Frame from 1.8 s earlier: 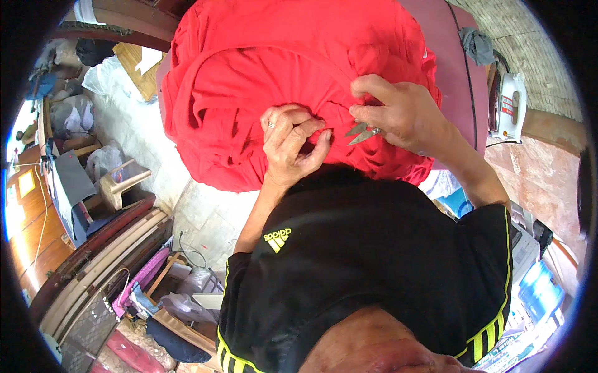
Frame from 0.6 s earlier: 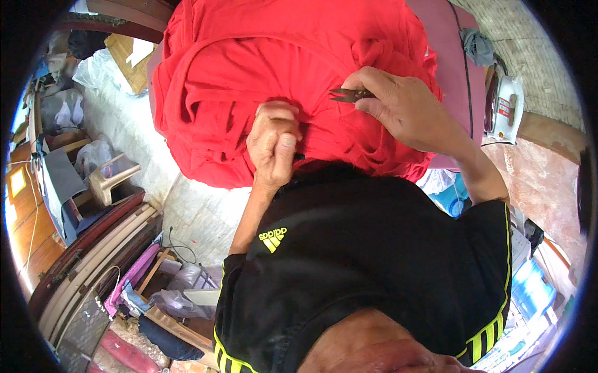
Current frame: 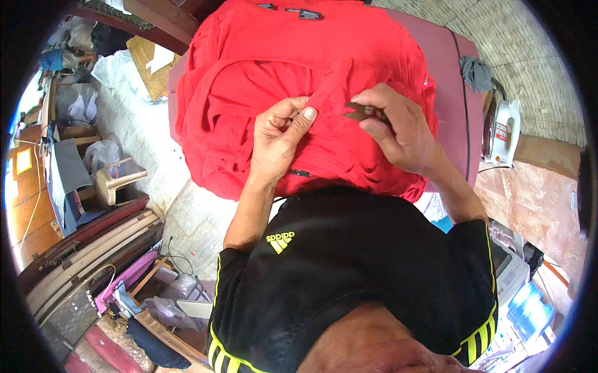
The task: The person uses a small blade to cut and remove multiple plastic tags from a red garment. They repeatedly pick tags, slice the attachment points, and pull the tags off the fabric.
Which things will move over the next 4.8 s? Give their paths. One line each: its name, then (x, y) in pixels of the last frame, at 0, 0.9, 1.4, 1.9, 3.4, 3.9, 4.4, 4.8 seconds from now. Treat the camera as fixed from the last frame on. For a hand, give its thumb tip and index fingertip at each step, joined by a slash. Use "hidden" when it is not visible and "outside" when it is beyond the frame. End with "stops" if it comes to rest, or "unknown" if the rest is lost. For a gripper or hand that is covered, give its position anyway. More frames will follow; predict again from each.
metal thread snips: (367, 112) (383, 93) (383, 117) (390, 105) (394, 182) (385, 61) (398, 49) (425, 34)
red shirt: (290, 98) (303, 98) (304, 99) (309, 101) (300, 124) (315, 129) stops
red shirt with black logo label: (313, 37) (313, 37) (313, 37) (313, 37) (313, 37) (313, 37) (346, 32) (372, 37)
left hand: (314, 111)/(318, 102) (319, 105)/(318, 82) (317, 104)/(312, 79) (349, 122)/(351, 100) (211, 147)/(199, 140) (293, 35)/(293, 25) (302, 24)/(298, 12) (357, 23)/(344, 21)
right hand: (360, 123)/(355, 100) (363, 98)/(359, 99) (361, 129)/(362, 107) (368, 120)/(364, 103) (400, 187)/(393, 178) (373, 64)/(377, 62) (382, 46)/(386, 49) (411, 29)/(409, 29)

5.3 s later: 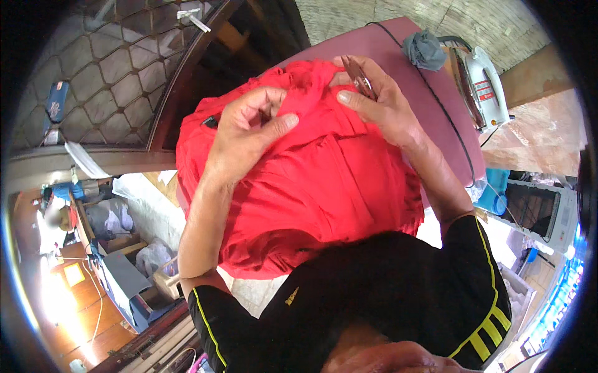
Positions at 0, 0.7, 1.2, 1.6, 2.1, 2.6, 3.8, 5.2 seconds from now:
metal thread snips: (360, 78) (381, 199) (378, 199) (375, 200) (374, 202) (381, 203) (354, 218) (331, 221)
red shirt with black logo label: (308, 126) (297, 200) (297, 208) (298, 211) (293, 217) (294, 213) (295, 214) (282, 211)
left hand: (296, 120)/(294, 105) (364, 212)/(347, 192) (320, 210)/(322, 210) (347, 211)/(344, 204) (346, 231)/(332, 226) (321, 249)/(312, 249) (336, 232)/(334, 232) (322, 231)/(320, 232)
right hand: (337, 94)/(336, 64) (366, 200)/(358, 167) (362, 205)/(350, 177) (362, 207)/(349, 183) (362, 210)/(348, 187) (365, 210)/(354, 187) (367, 217)/(352, 213) (346, 223)/(330, 217)

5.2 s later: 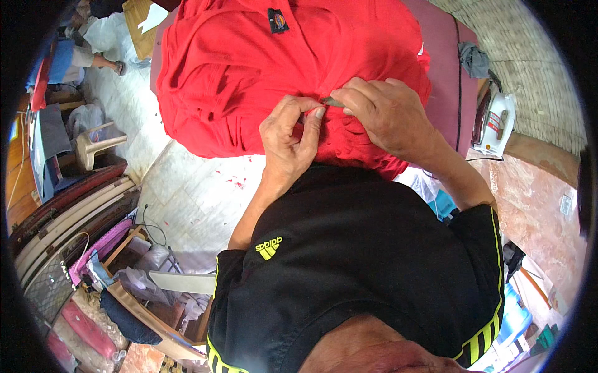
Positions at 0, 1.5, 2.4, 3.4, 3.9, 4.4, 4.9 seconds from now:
metal thread snips: (336, 103) (331, 89) (347, 72) (331, 81) (354, 77) (367, 50) (370, 96)
red shirt with black logo label: (299, 58) (285, 60) (286, 63) (281, 55) (290, 52) (309, 31) (312, 40)
left hand: (316, 110)/(316, 109) (311, 92)/(310, 89) (260, 137)/(243, 111) (306, 88)/(309, 85) (305, 117)/(299, 87) (326, 78)/(317, 64) (315, 80)/(319, 75)
right hand: (351, 113)/(340, 97) (344, 96)/(339, 85) (341, 80)/(324, 51) (338, 87)/(338, 75) (354, 85)/(340, 63) (359, 64)/(359, 52) (374, 91)/(365, 83)

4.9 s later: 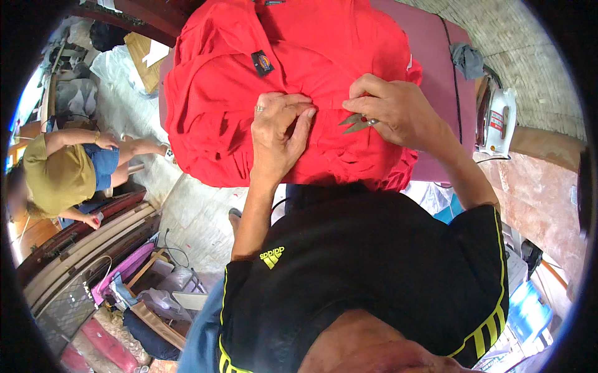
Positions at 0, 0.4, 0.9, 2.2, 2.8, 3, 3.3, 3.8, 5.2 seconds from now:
metal thread snips: (361, 122) (373, 104) (358, 98) (373, 65) (372, 93) (376, 101) (354, 115) (350, 117) (397, 86)
left hand: (308, 113)/(310, 108) (325, 113)/(329, 103) (320, 99)/(317, 98) (316, 96)/(315, 86) (345, 121)/(332, 108) (335, 119)/(332, 117) (328, 116)/(327, 116) (331, 120)/(332, 118) (321, 98)/(316, 88)
right hand: (365, 116)/(354, 110) (366, 111)/(353, 88) (364, 105)/(354, 91) (354, 76)/(350, 59) (360, 100)/(360, 84) (365, 112)/(360, 91) (363, 125)/(354, 107) (361, 124)/(354, 110) (381, 97)/(366, 79)

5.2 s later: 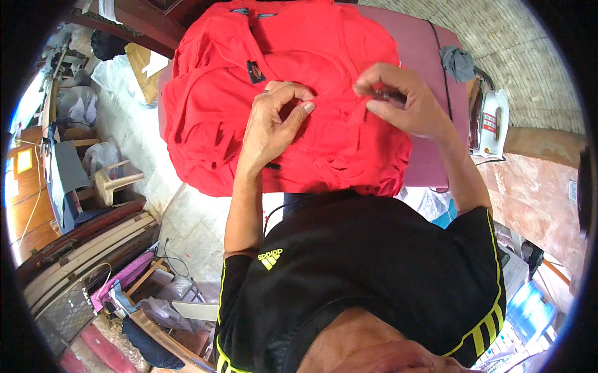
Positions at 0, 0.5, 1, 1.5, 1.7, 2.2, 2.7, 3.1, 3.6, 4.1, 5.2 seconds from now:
metal thread snips: (385, 93) (352, 121) (349, 120) (372, 81) (381, 99) (382, 88) (362, 82) (342, 72) (344, 49) (395, 86) (357, 124)
left hand: (312, 108)/(307, 98) (308, 111)/(302, 116) (310, 112)/(303, 115) (315, 105)/(314, 96) (297, 88)/(301, 85) (299, 83)/(305, 74) (357, 111)/(321, 77) (335, 85)/(320, 61) (310, 81)/(309, 90) (315, 87)/(315, 77) (319, 113)/(324, 84)
right hand: (369, 105)/(354, 88) (351, 111)/(348, 105) (351, 112)/(347, 107) (355, 83)/(348, 69) (357, 100)/(349, 82) (370, 91)/(363, 80) (348, 86)/(350, 82) (342, 78)/(340, 72) (325, 57)/(332, 61) (363, 89)/(362, 89) (342, 120)/(345, 112)

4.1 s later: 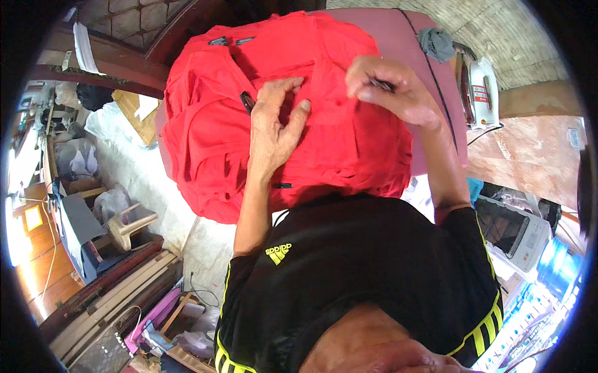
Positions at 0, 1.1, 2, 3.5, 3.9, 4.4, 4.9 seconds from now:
metal thread snips: (381, 85) (354, 129) (322, 112) (327, 114) (336, 101) (332, 109) (327, 104)
red shirt with black logo label: (292, 95) (290, 98) (281, 103) (284, 102) (282, 98) stops
left hand: (306, 102)/(305, 93) (317, 126)/(314, 98) (304, 123)/(290, 113) (307, 129)/(303, 136) (314, 125)/(311, 113) stops
right hand: (352, 95)/(351, 95) (339, 129)/(341, 121) (330, 119)/(325, 106) (334, 117)/(332, 108) (339, 112)/(330, 95) (344, 117)/(334, 97) (339, 112)/(332, 99)

